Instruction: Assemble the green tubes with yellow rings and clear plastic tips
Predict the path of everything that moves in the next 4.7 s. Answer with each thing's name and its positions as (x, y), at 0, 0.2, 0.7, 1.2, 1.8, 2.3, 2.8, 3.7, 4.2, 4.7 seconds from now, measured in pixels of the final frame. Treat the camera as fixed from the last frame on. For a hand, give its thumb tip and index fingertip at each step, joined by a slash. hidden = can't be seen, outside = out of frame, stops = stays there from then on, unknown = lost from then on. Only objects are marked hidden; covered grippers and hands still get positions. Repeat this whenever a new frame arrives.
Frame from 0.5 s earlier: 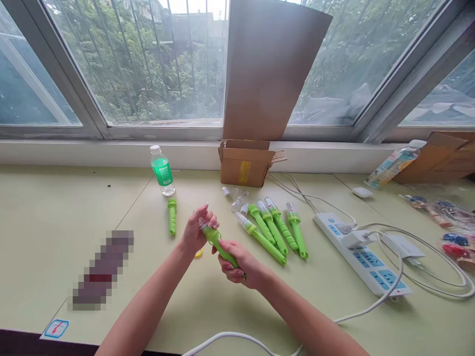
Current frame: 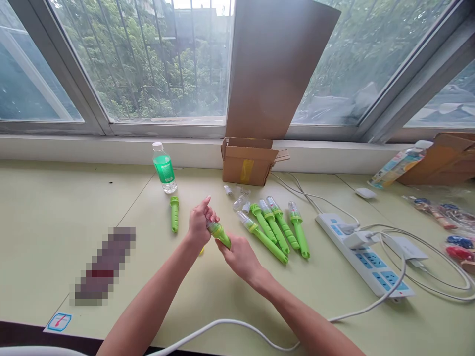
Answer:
green tube with clear tip: (223, 239) (224, 248) (225, 242) (248, 243) (248, 241) (250, 248) (252, 244) stops
green tube without tip: (174, 215) (174, 215) (174, 215) (174, 215) (174, 215) (175, 211) (209, 214) (234, 237) (224, 240) (222, 243)
yellow ring: (201, 251) (201, 251) (201, 251) (201, 251) (201, 251) (201, 251) (201, 251) (212, 229) stops
left hand: (212, 198)/(204, 215) (213, 196)/(205, 214) (225, 199)/(214, 213) (225, 208)/(229, 213) (213, 229)/(215, 226) (186, 217)/(180, 211) (208, 233)/(203, 218) (210, 235)/(211, 237) (210, 230)/(209, 234) (212, 229)/(208, 226)
right hand: (217, 243)/(225, 252) (216, 252)/(228, 259) (219, 249)/(229, 252) (244, 251)/(242, 248) (258, 249)/(252, 238) (233, 243)/(228, 236) (220, 251)/(219, 237) (228, 245)/(232, 251) (225, 250)/(220, 236) (224, 253)/(222, 235)

